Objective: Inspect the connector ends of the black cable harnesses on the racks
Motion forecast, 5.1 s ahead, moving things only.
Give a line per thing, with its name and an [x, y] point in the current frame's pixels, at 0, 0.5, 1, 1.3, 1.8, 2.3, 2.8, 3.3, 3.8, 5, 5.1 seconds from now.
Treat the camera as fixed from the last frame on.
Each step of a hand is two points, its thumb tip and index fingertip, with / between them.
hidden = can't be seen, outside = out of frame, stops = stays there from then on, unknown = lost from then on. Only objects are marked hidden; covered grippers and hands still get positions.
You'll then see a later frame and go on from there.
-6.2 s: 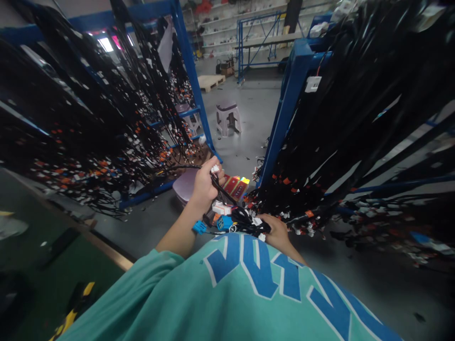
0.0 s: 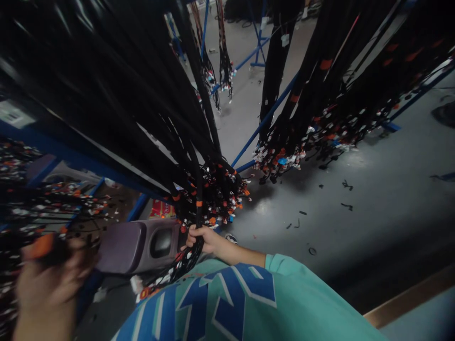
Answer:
black cable harness with colored connectors: [185, 261] [178, 272] [166, 278] [166, 279] [163, 284] [164, 287] [168, 284] stops
right hand: [189, 232]/[194, 231] [190, 238]/[197, 239] [186, 241]/[192, 240] [184, 242]/[191, 240] [185, 245]/[192, 244] stops

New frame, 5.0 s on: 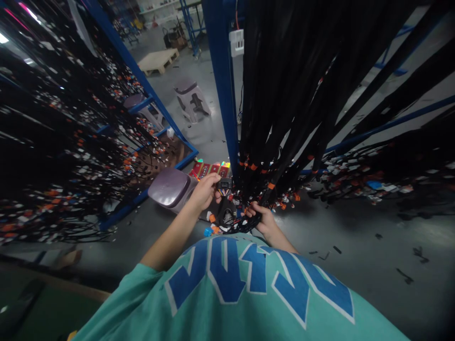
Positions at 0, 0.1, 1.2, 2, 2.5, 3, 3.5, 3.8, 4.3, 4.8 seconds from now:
black cable harness with colored connectors: [240, 224] [240, 224] [241, 224] [241, 224] [240, 224] [243, 223] [290, 219] hidden hidden hidden
black cable harness with colored connectors: hidden hidden hidden hidden hidden hidden hidden hidden [267, 172] [330, 206]
left hand: [222, 178]/[218, 181] [222, 178]/[219, 181] [215, 177]/[215, 181] [214, 176]/[215, 179] [213, 176]/[215, 179] [212, 175]/[214, 179] [213, 200]/[212, 199] [212, 204]/[211, 201] [213, 214]/[212, 212] [226, 218]/[227, 216]
right hand: [253, 206]/[256, 207] [253, 206]/[256, 207] [252, 206]/[256, 209] [253, 206]/[256, 208] [252, 206]/[256, 208] [253, 206]/[256, 208] [293, 201]/[298, 202] [274, 181]/[272, 175] [260, 172]/[260, 173] [316, 211]/[315, 217]

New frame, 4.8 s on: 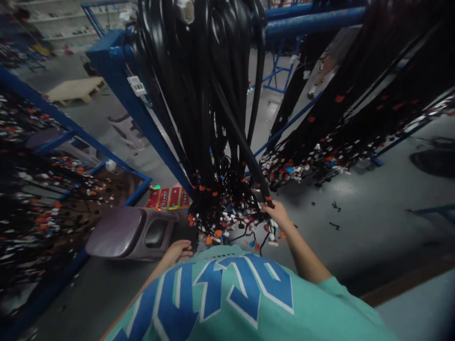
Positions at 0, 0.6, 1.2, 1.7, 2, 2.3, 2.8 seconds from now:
black cable harness with colored connectors: [267, 199] [253, 203] [275, 213] [209, 207] [188, 213] [161, 214] [137, 219]
left hand: [189, 244]/[189, 242] [188, 246]/[190, 244] [193, 244]/[194, 242] [191, 248]/[190, 239] [151, 231]/[160, 218] [118, 232]/[134, 209] [112, 242]/[127, 209]
right hand: [259, 207]/[261, 211] [248, 210]/[251, 209] [302, 191]/[299, 203] [239, 184]/[237, 195] [222, 189]/[216, 200] [196, 209]/[195, 225] [169, 214]/[163, 210]

